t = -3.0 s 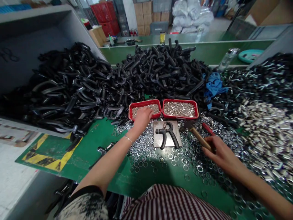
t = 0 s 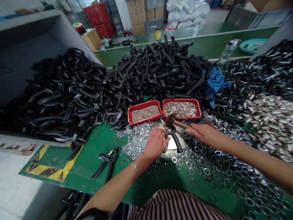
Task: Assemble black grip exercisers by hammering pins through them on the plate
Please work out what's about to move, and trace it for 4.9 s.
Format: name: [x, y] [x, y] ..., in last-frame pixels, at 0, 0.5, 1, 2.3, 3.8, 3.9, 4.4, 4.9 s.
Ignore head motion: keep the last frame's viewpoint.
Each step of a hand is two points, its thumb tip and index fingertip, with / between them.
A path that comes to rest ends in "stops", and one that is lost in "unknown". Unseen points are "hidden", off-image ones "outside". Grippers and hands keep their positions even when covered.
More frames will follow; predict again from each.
wooden-handled claw hammer: [184, 126] [188, 144] [193, 163] [199, 168] stops
black grip exerciser: [171, 136] [142, 146] [107, 162] stops
black grip exerciser handle with spring socket: hidden hidden hidden [134, 132] [171, 132] [169, 133] [174, 130] [164, 123]
silver metal spring: hidden hidden hidden [237, 114] [189, 137] [186, 137] [184, 123] [176, 121]
left hand: [170, 139]/[166, 135] [136, 148]/[135, 146] [108, 139]/[109, 134] [138, 134]/[137, 133] [186, 134]/[184, 132] [184, 136]/[182, 134] [179, 134]/[179, 126] [165, 128]/[164, 118]

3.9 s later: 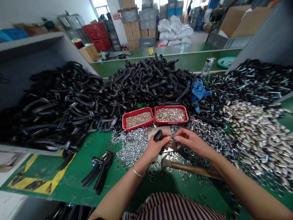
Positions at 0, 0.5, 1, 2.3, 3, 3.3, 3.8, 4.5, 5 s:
black grip exerciser handle with spring socket: [158, 136] [164, 133] [156, 128] [158, 135] [151, 134] [154, 135] [157, 136] [152, 135] [157, 136]
silver metal spring: [173, 139] [172, 127] [167, 126] [168, 129] [148, 121] [150, 125] [153, 129] [144, 123] [151, 124]
adjusting screw with black knob: hidden hidden hidden hidden hidden hidden hidden [211, 113] [182, 127]
left hand: [171, 137]/[170, 136] [168, 137]/[168, 130] [156, 132]/[155, 123] [159, 136]/[157, 129] [150, 123]/[152, 125] [153, 126]/[155, 129] [155, 128]/[157, 129] [148, 122]/[151, 125] [155, 123]/[157, 127]
right hand: [176, 138]/[176, 138] [173, 126]/[173, 125] [166, 125]/[167, 124] [164, 130]/[165, 128] [175, 138]/[176, 139] [171, 133]/[172, 134] [159, 134]/[161, 133] [209, 113]/[207, 111] [189, 129]/[190, 126]

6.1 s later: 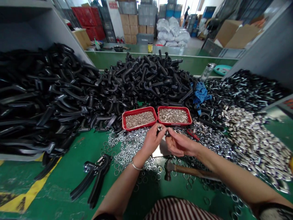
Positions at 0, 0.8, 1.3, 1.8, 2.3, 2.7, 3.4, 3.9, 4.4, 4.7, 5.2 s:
wooden-handled claw hammer: [192, 172] [192, 172] [192, 172] [201, 174] [204, 172] [209, 154] [194, 142] [189, 139] [201, 153] stops
black grip exerciser handle with spring socket: [164, 135] [166, 139] [164, 139] [161, 143] [161, 143] [161, 143] [164, 140] [163, 142] [171, 154] stops
silver metal spring: [160, 128] [163, 131] [160, 131] [167, 137] [167, 137] [167, 137] [168, 138] [168, 139] [177, 138] [173, 139] [173, 138]
adjusting screw with black knob: [167, 133] [169, 136] [167, 140] hidden hidden hidden hidden hidden hidden hidden hidden
left hand: [164, 129]/[164, 129] [167, 130]/[167, 131] [165, 130]/[165, 131] [168, 121]/[169, 122] [168, 114]/[168, 115] [162, 130]/[162, 131] [171, 144]/[165, 133] [170, 146]/[162, 131] [147, 112]/[148, 111] [152, 103]/[151, 103] [153, 100]/[151, 99]
right hand: [169, 130]/[167, 148] [170, 135]/[168, 148] [169, 140]/[168, 147] [190, 168]/[186, 168] [196, 172]/[193, 170] [202, 155]/[202, 157] [192, 144]/[190, 147] [187, 140]/[183, 138] [176, 140]/[170, 144] [172, 140]/[171, 145] [174, 139]/[172, 144]

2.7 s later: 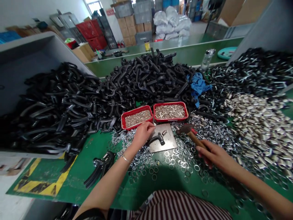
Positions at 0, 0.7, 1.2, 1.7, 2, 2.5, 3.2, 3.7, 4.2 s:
wooden-handled claw hammer: [201, 146] [185, 135] [182, 133] [191, 146] stops
black grip exerciser handle with spring socket: [157, 139] [159, 136] [158, 137] [165, 148] [166, 149] [166, 149] [166, 142] [168, 144] [170, 144]
silver metal spring: [164, 133] [164, 133] [163, 134] [171, 133] [169, 134] [168, 133] [166, 125] [163, 128] [165, 129]
left hand: [156, 126]/[155, 127] [166, 139]/[159, 129] [164, 141]/[156, 128] [139, 111]/[141, 110] [147, 102]/[147, 102] [148, 99]/[147, 98] [152, 123]/[157, 126] [160, 127]/[161, 129] [163, 132]/[162, 130]
right hand: [194, 148]/[196, 150] [182, 137]/[183, 140] [179, 134]/[177, 132] [167, 135]/[164, 139] [165, 135]/[165, 140] [166, 134]/[166, 139] [164, 126]/[169, 131] [162, 128]/[166, 132] [164, 129]/[165, 133]

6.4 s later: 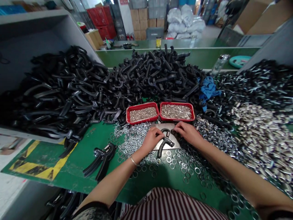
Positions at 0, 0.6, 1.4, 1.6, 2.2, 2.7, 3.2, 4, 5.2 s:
wooden-handled claw hammer: [200, 152] [200, 152] [194, 136] [191, 140] [208, 161] [201, 168] stops
black grip exerciser handle with spring socket: [163, 146] [162, 146] [168, 142] [168, 143] [162, 139] [163, 142] [161, 140] stops
black hooked grip exerciser handle: [161, 134] [162, 132] [164, 132] [164, 133] [167, 130] [171, 138] stops
red-handled screwdriver: [196, 132] [196, 132] [196, 132] [196, 132] [196, 132] [194, 128] [178, 120] [170, 125] [200, 122]
silver metal spring: [168, 134] hidden hidden hidden hidden [162, 130] hidden hidden [161, 127]
left hand: [164, 135]/[162, 136] [164, 135]/[163, 137] [169, 144]/[166, 136] [168, 145]/[166, 136] [164, 135]/[162, 125] [165, 140]/[161, 131] [165, 137]/[162, 130] [165, 139]/[162, 130] [137, 114]/[138, 114]
right hand: [175, 128]/[176, 130] [170, 129]/[169, 130] [188, 135]/[187, 132] [186, 138]/[183, 135] [195, 144]/[193, 147] [197, 131]/[201, 131] [174, 121]/[175, 122] [165, 127]/[168, 126] [150, 114]/[151, 115]

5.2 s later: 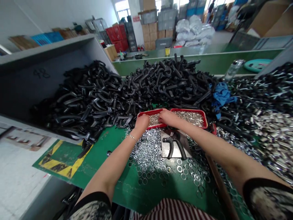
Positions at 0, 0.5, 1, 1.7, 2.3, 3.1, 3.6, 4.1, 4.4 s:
wooden-handled claw hammer: [216, 176] [216, 176] [216, 176] [216, 176] [219, 184] [195, 145] [209, 149] [206, 147] [203, 141]
left hand: [148, 120]/[148, 120] [164, 132]/[164, 132] [173, 138]/[171, 138] [159, 124]/[160, 125] [148, 118]/[149, 117] [161, 128]/[161, 126] [172, 129]/[173, 131] [173, 132]/[172, 132] [176, 137]/[173, 132]
right hand: [160, 120]/[161, 122] [158, 119]/[158, 118] [175, 129]/[175, 130] [175, 139]/[175, 140] [211, 169]/[219, 172] [190, 144]/[189, 147] [201, 141]/[199, 146] [199, 145]/[198, 150] [198, 141]/[198, 147]

